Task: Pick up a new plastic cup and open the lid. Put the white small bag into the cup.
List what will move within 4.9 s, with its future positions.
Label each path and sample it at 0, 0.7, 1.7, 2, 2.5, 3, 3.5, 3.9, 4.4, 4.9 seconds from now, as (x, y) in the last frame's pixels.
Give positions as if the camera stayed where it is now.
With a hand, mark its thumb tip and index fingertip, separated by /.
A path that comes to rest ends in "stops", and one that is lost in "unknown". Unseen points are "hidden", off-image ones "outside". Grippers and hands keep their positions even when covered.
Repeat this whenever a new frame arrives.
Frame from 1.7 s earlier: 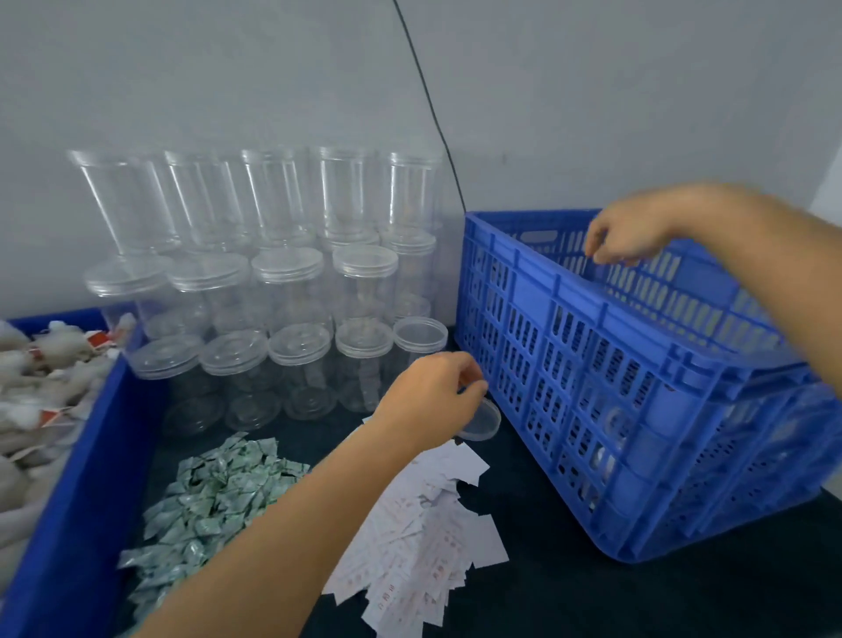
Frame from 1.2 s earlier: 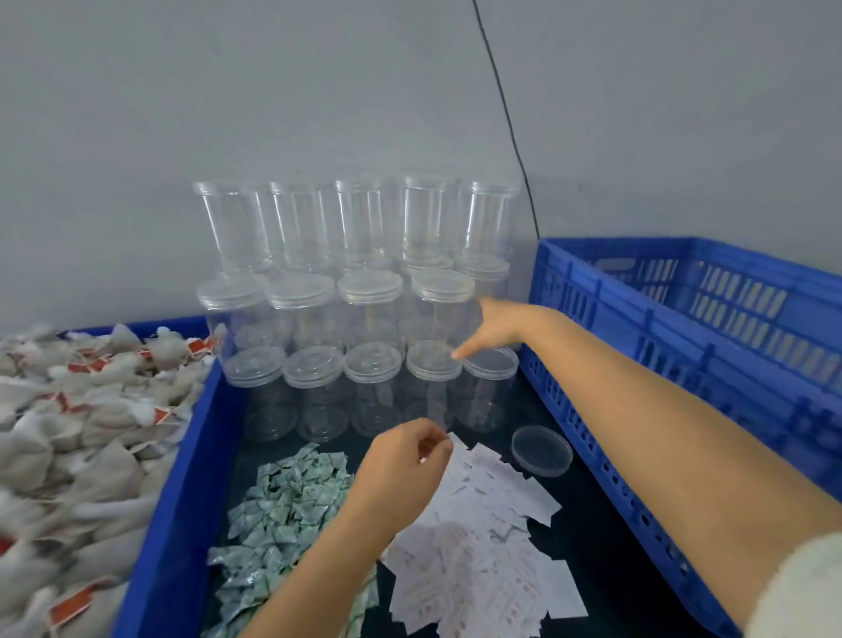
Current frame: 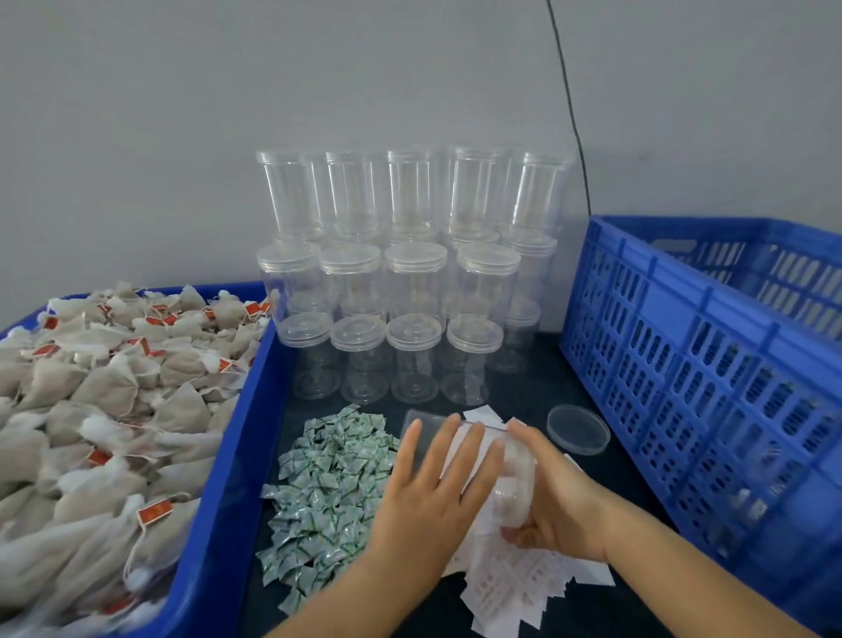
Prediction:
clear plastic cup: (467, 463) (424, 439) (426, 426) (417, 450) (435, 434) (423, 437) (415, 416) (418, 416) (414, 427) (407, 424)
clear plastic screw lid: (517, 481) (464, 431) (463, 429) (460, 448) (465, 437) (463, 430) (571, 370) (584, 421) (576, 420) (565, 426)
left hand: (460, 471)/(481, 445) (422, 491)/(435, 392) (410, 459)/(426, 385) (433, 498)/(431, 387) (406, 481)/(426, 398) (436, 493)/(425, 380) (434, 474)/(407, 371) (435, 476)/(407, 372) (437, 477)/(406, 379) (418, 473)/(399, 388)
right hand: (501, 420)/(474, 469) (458, 491)/(423, 382) (442, 414)/(446, 393) (456, 506)/(423, 395) (466, 382)/(437, 432) (456, 477)/(436, 380) (557, 369)/(593, 360) (562, 422)/(604, 413) (556, 433)/(604, 407) (377, 473)/(427, 375)

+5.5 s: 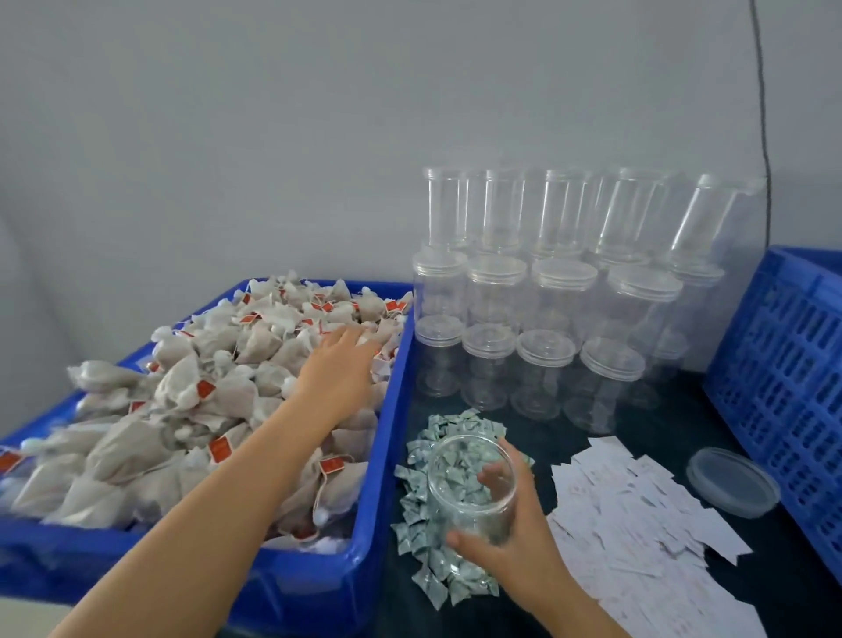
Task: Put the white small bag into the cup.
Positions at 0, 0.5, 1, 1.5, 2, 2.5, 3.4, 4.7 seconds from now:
white tea bag with red tag: hidden hidden (418, 343) (475, 484) (481, 522) (473, 530) stops
left hand: (374, 371)/(380, 340) (377, 356)/(370, 341) (426, 329)/(407, 300) (496, 468)/(495, 456) (490, 491)/(501, 499) (463, 393)/(480, 394) (388, 359)/(383, 372) (496, 454)/(488, 445)
right hand: (435, 550)/(487, 436) (430, 544)/(484, 443) (432, 543)/(487, 448) (433, 531)/(486, 442) (437, 533)/(490, 442) (436, 544)/(489, 450) (436, 549)/(489, 452) (440, 541)/(487, 450)

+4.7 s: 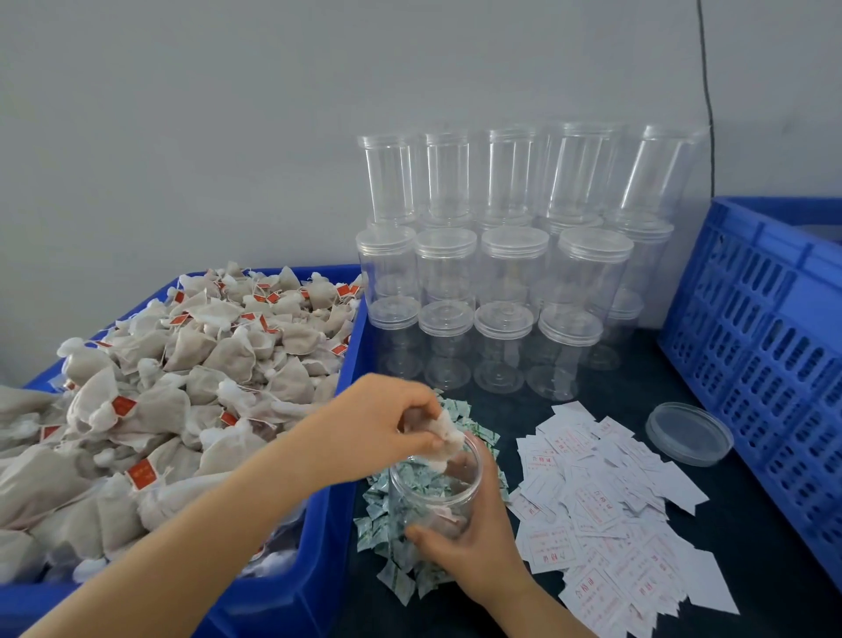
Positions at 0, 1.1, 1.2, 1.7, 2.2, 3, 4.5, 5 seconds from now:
white tea bag with red tag: (439, 439) (441, 509) (443, 509) (442, 516) (443, 512) (442, 516) hidden hidden
white tea bag with red tag: hidden hidden hidden hidden hidden (309, 376) (450, 473) (445, 500)
left hand: (450, 441)/(441, 432) (459, 488)/(448, 502) (467, 469)/(454, 483) (335, 392)/(345, 378) (319, 409)/(303, 422) (315, 343)/(302, 358) (427, 420)/(441, 424) (445, 463)/(438, 472)

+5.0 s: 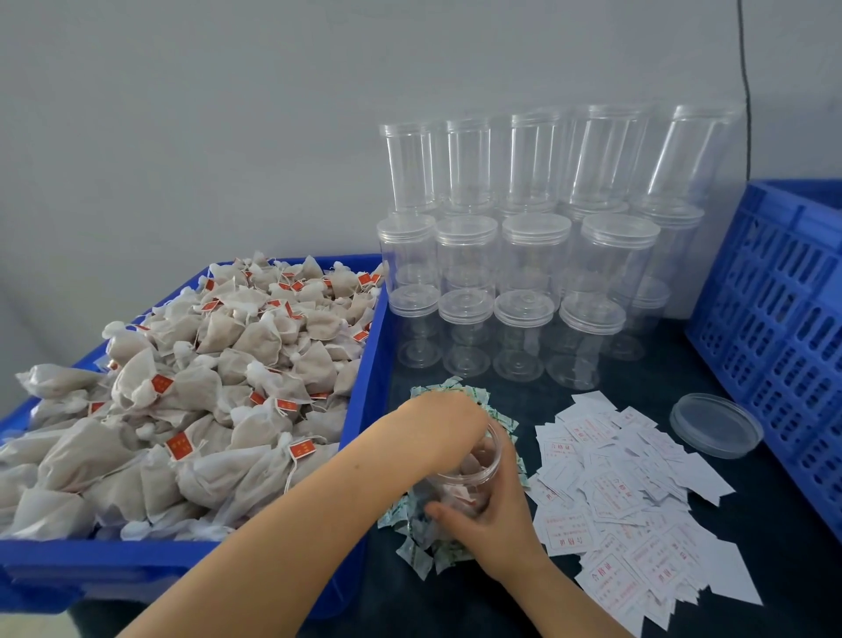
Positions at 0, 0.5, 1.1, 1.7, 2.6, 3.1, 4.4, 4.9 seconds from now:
white tea bag with red tag: (463, 481) (456, 472) (455, 470) (453, 468) (452, 465) hidden hidden hidden
white tea bag with red tag: hidden hidden hidden (334, 344) (439, 352) (471, 440) (460, 473) (461, 476)
left hand: (463, 446)/(456, 454) (463, 371)/(456, 388) (326, 372)/(335, 353) (325, 343)/(323, 343) (439, 341)/(455, 332) (473, 418)/(473, 416) (469, 416)/(485, 425) (350, 367)/(360, 364)

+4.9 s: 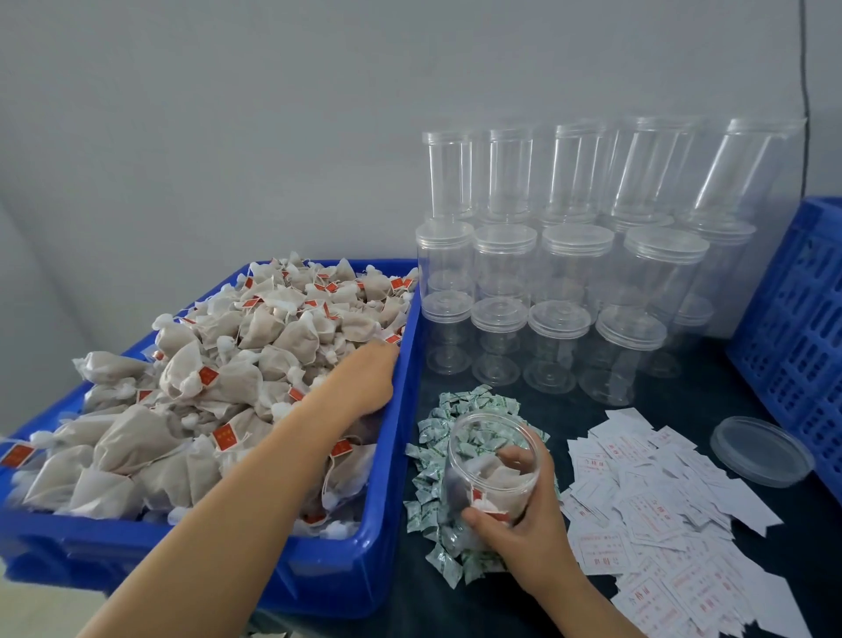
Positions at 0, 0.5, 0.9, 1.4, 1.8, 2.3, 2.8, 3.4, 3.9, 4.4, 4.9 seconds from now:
clear plastic cup: (489, 480) (490, 479) (491, 480) (490, 478) (490, 479) (490, 481) (492, 483) (496, 485) (519, 482) (606, 508) (621, 517)
white tea bag with red tag: hidden hidden (384, 359) (398, 330) (470, 383) (481, 432) (495, 472) (504, 485) (525, 478) (613, 506) (631, 514)
left hand: (385, 369)/(394, 367) (385, 368)/(394, 375) (374, 366)/(378, 379) (402, 327)/(391, 339) (472, 380)/(474, 373) (489, 424)/(489, 411) (483, 450)/(500, 453) (520, 462)/(493, 477) (477, 388)/(479, 389) (502, 436)/(495, 434) (514, 402)/(514, 411)
right hand: (459, 524)/(509, 429) (461, 524)/(508, 428) (464, 525)/(506, 431) (458, 526)/(510, 430) (458, 523)/(513, 427) (458, 523)/(512, 430) (454, 516)/(501, 429) (452, 504)/(504, 418) (485, 527)/(537, 436) (572, 561)/(624, 464) (569, 564)/(647, 484)

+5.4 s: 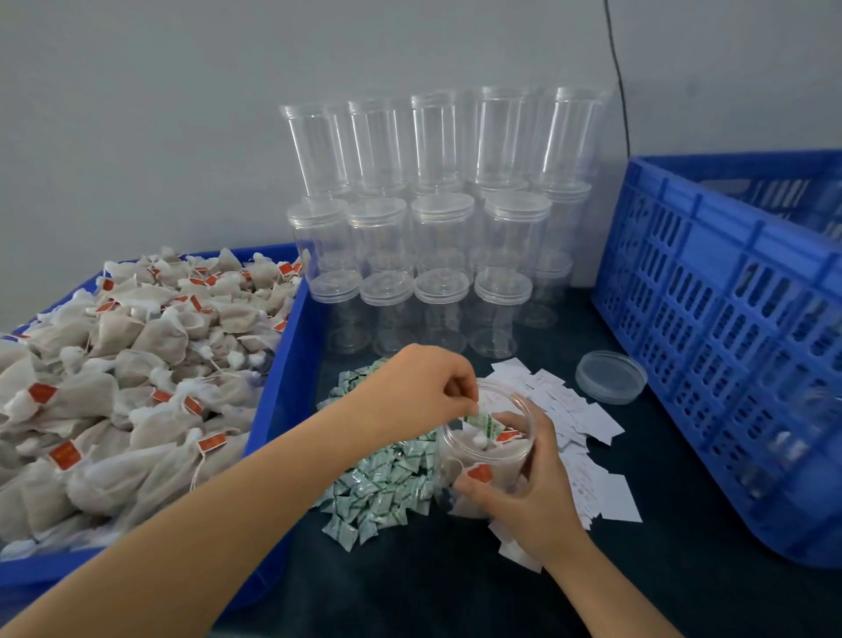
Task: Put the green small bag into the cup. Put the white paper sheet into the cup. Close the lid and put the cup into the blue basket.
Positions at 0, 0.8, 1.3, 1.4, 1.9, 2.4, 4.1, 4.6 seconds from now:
clear plastic cup: (482, 449) (587, 462) (596, 465) (595, 464) (594, 457) (589, 464) outside hidden
clear plastic screw lid: (610, 374) (610, 374) (610, 374) (610, 374) (610, 374) (610, 374) (841, 217) hidden
white tea bag with red tag: (487, 445) (599, 464) (611, 470) (611, 471) (611, 463) hidden hidden hidden
small green sachet: (482, 425) (578, 445) (585, 450) (586, 449) (583, 444) hidden hidden hidden
white paper slip with red print: hidden (512, 371) (511, 372) (512, 371) (584, 400) (585, 449) hidden hidden
left hand: (475, 404)/(475, 402) (506, 373)/(493, 369) (504, 394)/(497, 382) (504, 387)/(502, 387) (577, 377)/(582, 390) (587, 419)/(577, 401) (663, 354)/(658, 334) (633, 374)/(643, 366)
right hand: (452, 492)/(499, 404) (551, 500)/(603, 415) (562, 507)/(610, 419) (562, 505)/(611, 420) (554, 492)/(608, 411) (545, 491)/(603, 408) (811, 230)/outside unknown

